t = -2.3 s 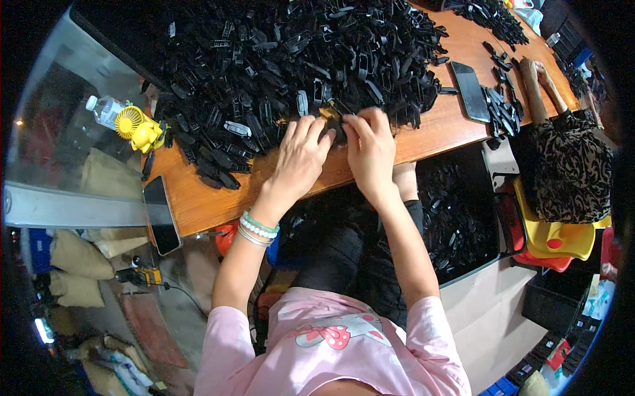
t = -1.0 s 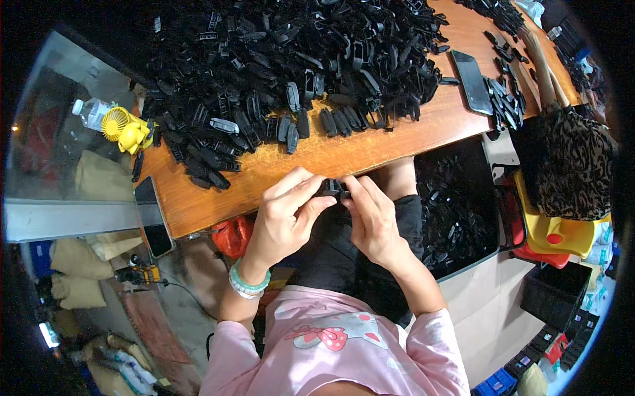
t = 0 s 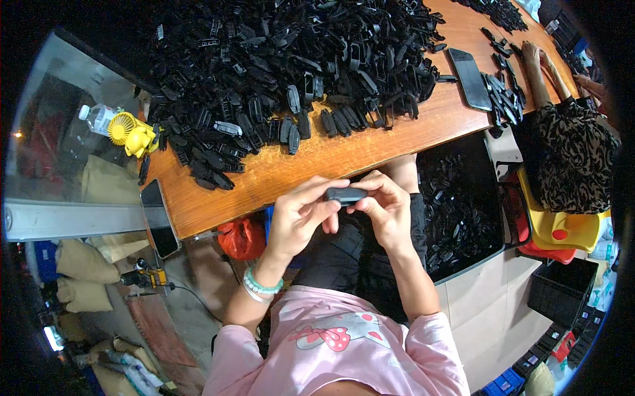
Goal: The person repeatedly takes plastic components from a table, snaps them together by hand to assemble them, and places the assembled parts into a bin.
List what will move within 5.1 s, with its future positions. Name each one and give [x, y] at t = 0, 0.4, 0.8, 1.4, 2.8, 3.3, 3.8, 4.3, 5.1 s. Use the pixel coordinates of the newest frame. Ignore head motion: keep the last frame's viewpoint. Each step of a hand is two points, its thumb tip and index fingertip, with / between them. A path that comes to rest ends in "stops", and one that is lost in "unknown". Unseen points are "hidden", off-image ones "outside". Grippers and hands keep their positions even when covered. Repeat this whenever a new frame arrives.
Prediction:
black oval plastic cover: [328, 124] [325, 139] [322, 153] [326, 189] hidden hidden hidden hidden hidden
black plastic clip frame: hidden hidden [370, 109] [339, 192] hidden hidden hidden hidden hidden
black oval plastic cover: [340, 123] [340, 123] [340, 123] [340, 123] [341, 124] [346, 144] [349, 182] [341, 197] [343, 197]
black plastic clip frame: hidden hidden hidden hidden hidden [390, 126] [378, 170] [354, 198] [347, 204]
left hand: [337, 198]/[342, 179] [325, 135]/[333, 117] [325, 157]/[316, 147] [322, 197]/[317, 178] [336, 131]/[340, 113] [342, 147]/[335, 141] [349, 192]/[346, 171] [343, 203]/[338, 183] [338, 204]/[343, 181]
right hand: [351, 199]/[351, 183] [370, 130]/[372, 121] [373, 116]/[380, 109] [343, 202]/[335, 175] [349, 172]/[349, 153] [391, 129]/[397, 123] [375, 174]/[388, 127] [360, 210]/[352, 180] [343, 210]/[349, 181]

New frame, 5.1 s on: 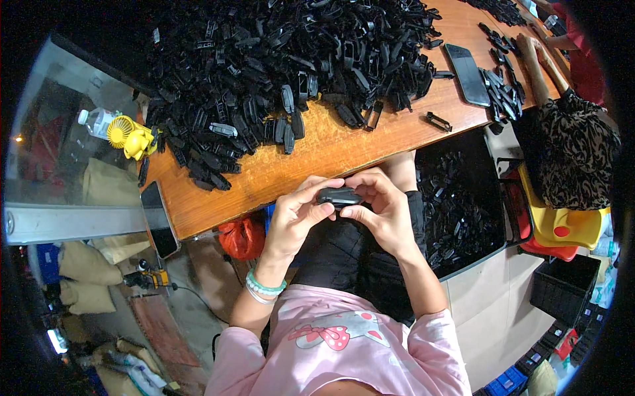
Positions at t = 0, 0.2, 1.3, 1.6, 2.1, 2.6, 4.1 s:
black oval plastic cover: [347, 116] [347, 116] [330, 136] [344, 187] [325, 203] [330, 200] hidden
black plastic clip frame: [439, 122] [439, 122] [404, 148] [367, 188] [337, 206] [333, 210] hidden
left hand: [335, 202]/[341, 180] [331, 206]/[341, 184] [331, 143]/[326, 133] [348, 197]/[341, 173] [335, 208]/[322, 192] [324, 202]/[324, 182] [188, 161]/[180, 142]
right hand: [341, 209]/[346, 180] [343, 210]/[347, 193] [396, 148]/[401, 128] [376, 185]/[363, 156] [349, 212]/[338, 182] [332, 209]/[336, 185] [402, 106]/[400, 90]

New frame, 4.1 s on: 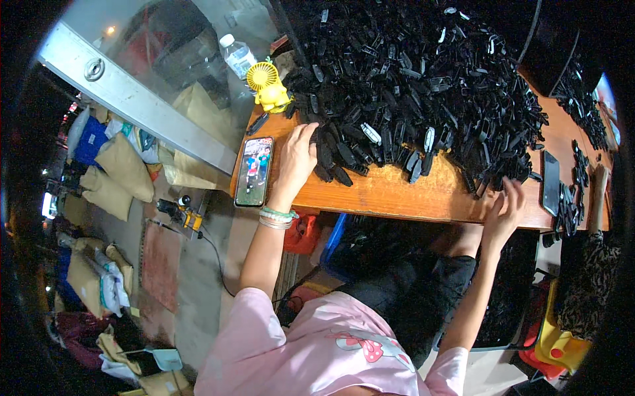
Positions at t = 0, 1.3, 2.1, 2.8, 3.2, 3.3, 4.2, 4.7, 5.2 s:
black oval plastic cover: hidden [429, 209] [426, 232] [430, 244] [430, 242] [427, 243] hidden hidden hidden
black plastic clip frame: hidden hidden [465, 231] [434, 250] [431, 248] [430, 249] hidden hidden hidden
black oval plastic cover: hidden hidden [441, 188] [441, 188] [441, 188] [441, 188] [424, 201] [430, 224] [426, 224]
black plastic clip frame: hidden hidden hidden hidden hidden hidden hidden [440, 233] [427, 231]
left hand: [310, 138]/[314, 119] [428, 221]/[438, 206] [419, 236]/[426, 225] [429, 250]/[430, 236] [426, 246]/[432, 229] [422, 245]/[430, 232] [419, 207]/[423, 193] [423, 231]/[423, 216] [421, 232]/[423, 217]
right hand: [501, 188]/[505, 175] [474, 166]/[494, 151] [455, 230]/[465, 219] [430, 257]/[441, 236] [427, 252]/[442, 234] [426, 252]/[438, 238] [457, 190]/[461, 176] [433, 237]/[435, 217] [421, 239]/[435, 211]

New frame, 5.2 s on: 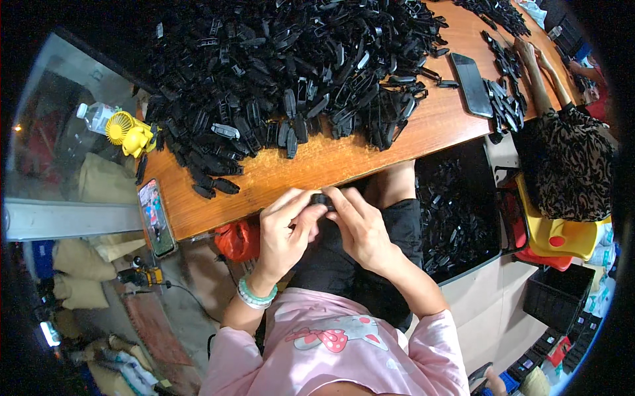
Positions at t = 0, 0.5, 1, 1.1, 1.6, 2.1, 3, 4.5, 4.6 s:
black oval plastic cover: [317, 200] [329, 207] hidden hidden hidden hidden hidden hidden hidden
black oval plastic cover: hidden hidden [338, 116] [335, 118] [308, 180] [332, 195] [334, 202] hidden hidden
black plastic clip frame: hidden hidden hidden hidden [368, 65] [348, 198] [345, 205] hidden hidden
black oval plastic cover: hidden hidden hidden hidden hidden hidden hidden [311, 143] [325, 164]
black plastic clip frame: hidden hidden hidden hidden hidden hidden hidden [362, 137] [360, 166]
left hand: [321, 208]/[317, 190] [316, 215]/[321, 194] [338, 119]/[327, 112] [335, 120]/[324, 114] [310, 179]/[307, 167] [334, 204]/[328, 184] [337, 210]/[329, 201] [309, 151]/[302, 138] [321, 173]/[314, 145]
right hand: [328, 213]/[324, 180] [329, 220]/[332, 199] [356, 162]/[356, 151] [373, 119]/[369, 112] [370, 80]/[365, 72] [346, 207]/[338, 181] [346, 215]/[338, 187] [371, 123]/[363, 110] [362, 158]/[351, 137]

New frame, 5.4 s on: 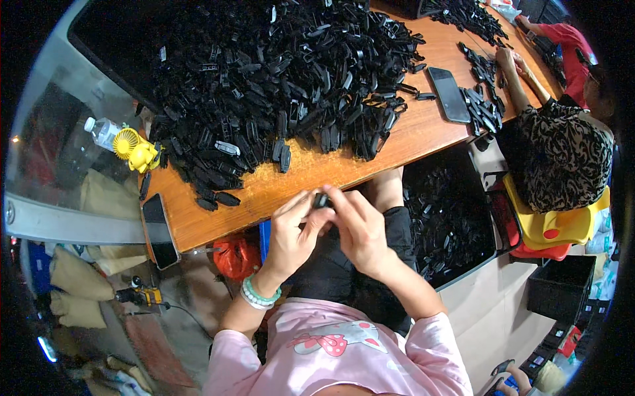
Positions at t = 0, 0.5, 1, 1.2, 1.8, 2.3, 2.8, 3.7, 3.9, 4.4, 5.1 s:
black oval plastic cover: [319, 201] [322, 216] hidden hidden hidden hidden hidden hidden hidden hidden hidden
black plastic clip frame: [327, 203] [327, 222] hidden hidden hidden hidden hidden hidden hidden hidden hidden
black oval plastic cover: [285, 158] [285, 158] [288, 164] [288, 171] [313, 206] [307, 213] hidden hidden hidden hidden hidden
black plastic clip frame: hidden hidden hidden [332, 137] [324, 208] [301, 218] hidden hidden hidden hidden hidden
black oval plastic cover: hidden hidden hidden hidden hidden hidden hidden [318, 149] [318, 148] [319, 190] [329, 213]
black plastic clip frame: hidden hidden hidden hidden hidden hidden hidden [395, 129] [411, 136] [351, 187] [342, 214]
left hand: [330, 205]/[322, 192] [314, 208]/[315, 197] [290, 165]/[282, 159] [295, 176]/[285, 167] [312, 211]/[305, 202] [299, 211]/[300, 199] [270, 196]/[270, 191] [325, 149]/[315, 141] [319, 150]/[312, 147] [313, 190]/[323, 185] [327, 220]/[327, 209]
right hand: [328, 214]/[326, 186] [320, 228]/[323, 213] [324, 128]/[320, 120] [334, 148]/[332, 132] [328, 213]/[321, 190] [307, 220]/[313, 196] [304, 227]/[302, 212] [401, 130]/[400, 119] [413, 135]/[412, 127] [359, 187]/[348, 167] [342, 222]/[335, 195]

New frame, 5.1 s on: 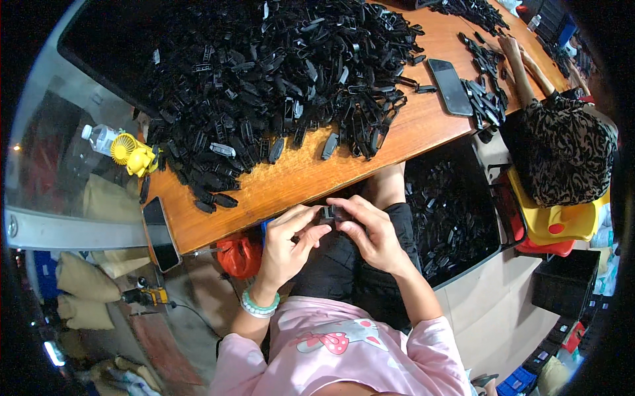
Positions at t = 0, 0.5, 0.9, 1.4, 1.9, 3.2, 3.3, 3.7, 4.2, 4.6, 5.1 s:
black oval plastic cover: [329, 146] [329, 146] [329, 146] [329, 146] [329, 146] [335, 200] [333, 201] [334, 203] [335, 207] hidden hidden
black plastic clip frame: hidden hidden hidden hidden hidden [353, 202] [350, 204] [348, 204] [341, 214] hidden hidden
left hand: [324, 221]/[324, 210] [328, 226]/[322, 211] [323, 217]/[321, 195] [318, 223]/[320, 200] [324, 162]/[317, 151] [334, 208]/[329, 191] [333, 210]/[327, 193] [335, 211]/[327, 196] [328, 209]/[332, 193] [290, 170]/[293, 163] [286, 157]/[279, 156]
right hand: [340, 223]/[331, 195] [339, 231]/[332, 204] [327, 225]/[333, 194] [323, 222]/[328, 203] [327, 215]/[321, 199] [357, 203]/[349, 175] [354, 209]/[342, 183] [354, 214]/[346, 187] [332, 220]/[335, 193] [323, 226]/[325, 209] [409, 117]/[410, 104]

